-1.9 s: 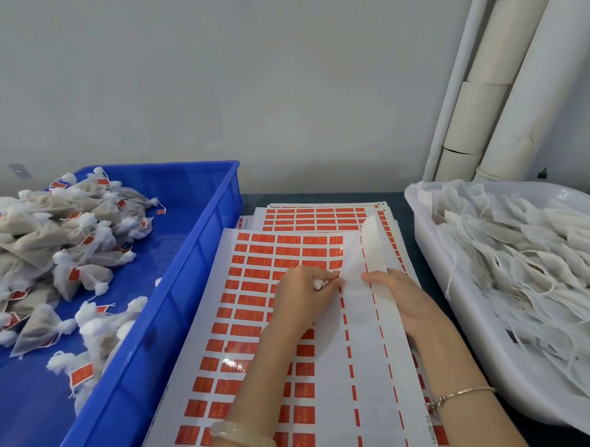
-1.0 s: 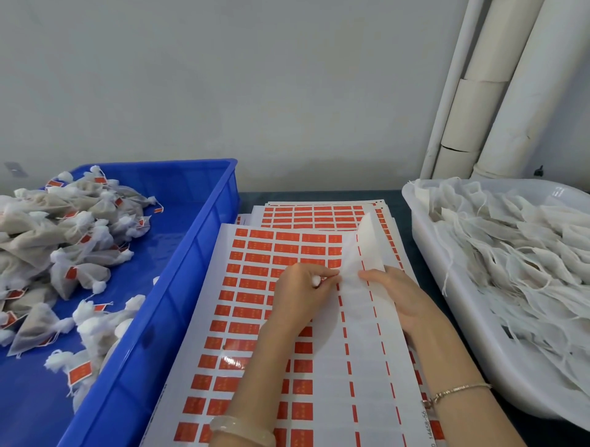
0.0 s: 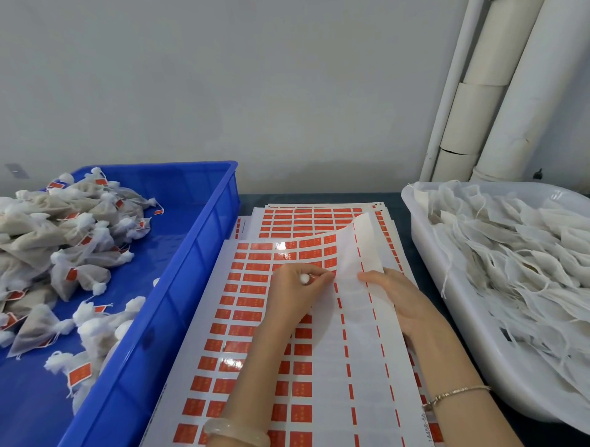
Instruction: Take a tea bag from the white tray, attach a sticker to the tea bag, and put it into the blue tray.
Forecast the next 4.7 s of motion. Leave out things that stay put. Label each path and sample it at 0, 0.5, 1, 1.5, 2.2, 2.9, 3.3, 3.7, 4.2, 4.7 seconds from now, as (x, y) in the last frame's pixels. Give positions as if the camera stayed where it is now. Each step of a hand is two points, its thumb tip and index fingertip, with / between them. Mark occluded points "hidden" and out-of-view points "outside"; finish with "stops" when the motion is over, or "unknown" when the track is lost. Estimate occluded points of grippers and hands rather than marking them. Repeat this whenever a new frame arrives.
white drawstring tea bag: (304, 279) (307, 280) (298, 274) (280, 268) (305, 292) (306, 288) (317, 285) (314, 282) (306, 279) (305, 280)
small red sticker: hidden (332, 275) (319, 271) (309, 260) (357, 247) (382, 235) (351, 262) (340, 269) (341, 273) (340, 274)
left hand: (329, 272)/(329, 267) (331, 274)/(331, 268) (318, 261)/(318, 260) (303, 250)/(300, 249) (301, 241)/(328, 251) (328, 270)/(329, 275) (349, 281)/(350, 282) (345, 276)/(347, 276) (335, 270)/(335, 271) (334, 273)/(337, 275)
right hand: (357, 269)/(361, 268) (357, 268)/(363, 269) (358, 271)/(360, 266) (365, 255)/(388, 239) (355, 243)/(349, 245) (382, 237)/(330, 270) (355, 253)/(354, 256) (342, 264)/(342, 262) stops

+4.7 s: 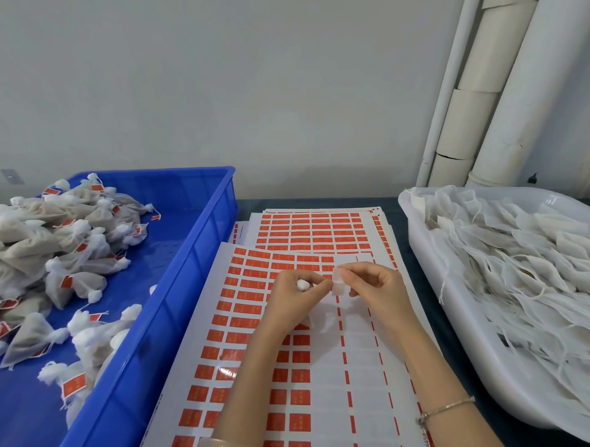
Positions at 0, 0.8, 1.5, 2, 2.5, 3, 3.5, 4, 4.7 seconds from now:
white drawstring tea bag: (303, 287) (296, 296) (294, 295) (300, 285) (306, 287) (305, 288) (316, 286) (321, 287) (80, 269)
small red sticker: (338, 280) (327, 274) (324, 275) (329, 276) (332, 278) (336, 279) hidden hidden hidden
left hand: (332, 279)/(335, 281) (318, 267)/(318, 275) (314, 262)/(314, 271) (327, 270)/(330, 275) (333, 278)/(332, 279) (328, 279)/(327, 265) (321, 277)/(316, 270) (317, 281)/(321, 273) (54, 275)/(74, 260)
right hand: (341, 269)/(341, 264) (331, 277)/(332, 269) (327, 284)/(327, 272) (329, 278)/(329, 270) (331, 277)/(333, 272) (335, 275)/(335, 274) (321, 284)/(323, 269) (316, 294)/(318, 284) (64, 286)/(93, 288)

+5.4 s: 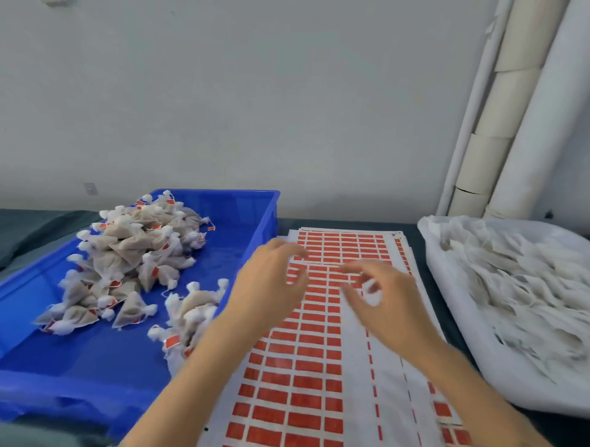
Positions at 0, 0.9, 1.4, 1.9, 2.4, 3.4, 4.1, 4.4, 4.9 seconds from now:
white drawstring tea bag: hidden hidden (529, 312) (403, 282) (336, 314) (337, 304) (332, 316) (334, 317) (335, 321)
left hand: (308, 264)/(312, 245) (511, 331)/(517, 336) (525, 274)/(527, 281) (405, 263)/(400, 265) (344, 287)/(341, 284) (334, 284)/(342, 290) (337, 287)/(338, 286) (343, 292)/(344, 286) (337, 292)/(345, 300)
right hand: (334, 284)/(334, 262) (538, 343)/(547, 359) (540, 289)/(540, 289) (419, 260)/(420, 259) (342, 296)/(344, 286) (344, 298)/(344, 285) (348, 293)/(348, 281) (349, 298)/(346, 288) (351, 300)/(350, 294)

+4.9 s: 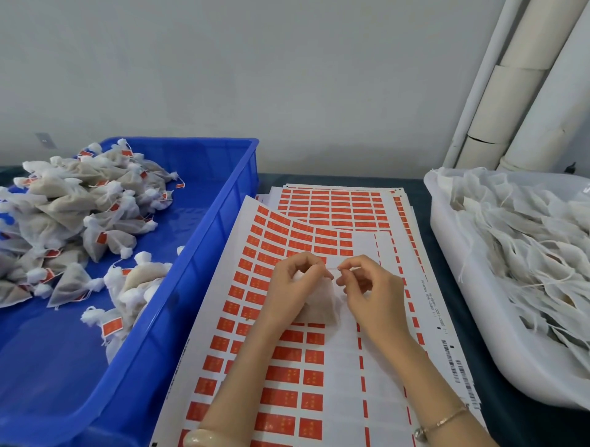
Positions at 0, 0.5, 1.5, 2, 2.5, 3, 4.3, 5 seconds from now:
white drawstring tea bag: (318, 298) (319, 302) (334, 288) (308, 260) (329, 272) (324, 268) (328, 274) (330, 277)
left hand: (321, 264)/(331, 273) (323, 269)/(333, 279) (344, 273)/(356, 288) (313, 249)/(324, 253) (329, 274)/(339, 266) (319, 254)/(335, 260) (325, 258)/(339, 265) (331, 261)/(342, 268)
right hand: (338, 273)/(338, 266) (356, 264)/(357, 260) (395, 251)/(392, 249) (343, 274)/(341, 274) (326, 271)/(323, 269) (332, 263)/(333, 254) (337, 270)/(342, 269) (336, 272)/(339, 281)

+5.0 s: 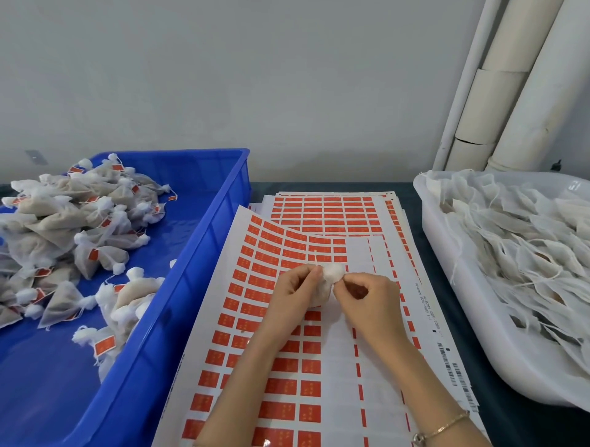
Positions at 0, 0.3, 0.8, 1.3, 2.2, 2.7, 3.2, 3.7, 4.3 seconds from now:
white drawstring tea bag: (324, 284) (326, 295) (318, 293) (319, 304) (316, 290) (311, 284) (300, 282) (303, 285) (294, 278)
left hand: (324, 268)/(336, 275) (322, 275)/(327, 295) (319, 270)/(325, 266) (324, 271)/(335, 269) (333, 276)/(334, 271) (327, 278)/(328, 277) (319, 270)/(319, 281) (320, 275)/(321, 281) (308, 267)/(311, 274)
right hand: (330, 279)/(333, 287) (328, 285)/(333, 286) (327, 281)/(326, 273) (322, 293)/(320, 280) (316, 289)/(322, 279) (341, 274)/(345, 274) (339, 274)/(341, 275) (344, 272)/(348, 273) (342, 259)/(373, 245)

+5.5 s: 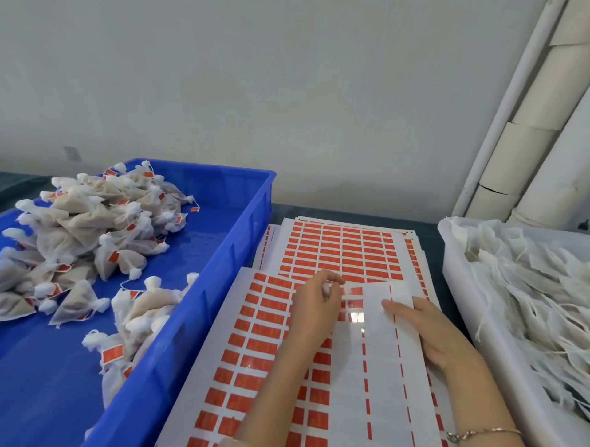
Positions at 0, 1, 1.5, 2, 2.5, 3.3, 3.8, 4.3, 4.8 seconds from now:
sheet of red stickers: (312, 361) (309, 376) (309, 376) (308, 372) (310, 366) stops
white drawstring tea bag: (326, 290) (336, 313) (334, 309) (305, 284) (318, 291) (321, 306) (318, 296) (329, 305) (327, 301)
small red sticker: (356, 303) (356, 303) (357, 314) (328, 280) (352, 293) (361, 281) (394, 265) (378, 284) (364, 294)
left hand: (337, 278)/(344, 275) (367, 318)/(359, 303) (358, 308)/(357, 305) (328, 270)/(324, 269) (348, 284)/(347, 281) (332, 266)/(348, 272) (349, 286)/(348, 286) (362, 303)/(364, 302) (358, 296)/(360, 294)
right hand: (379, 302)/(381, 295) (378, 310)/(383, 296) (377, 307)/(382, 296) (377, 303)/(381, 293) (358, 287)/(361, 274) (355, 279)/(325, 307) (394, 267)/(348, 292) (373, 272)/(380, 262) (353, 290)/(359, 268)

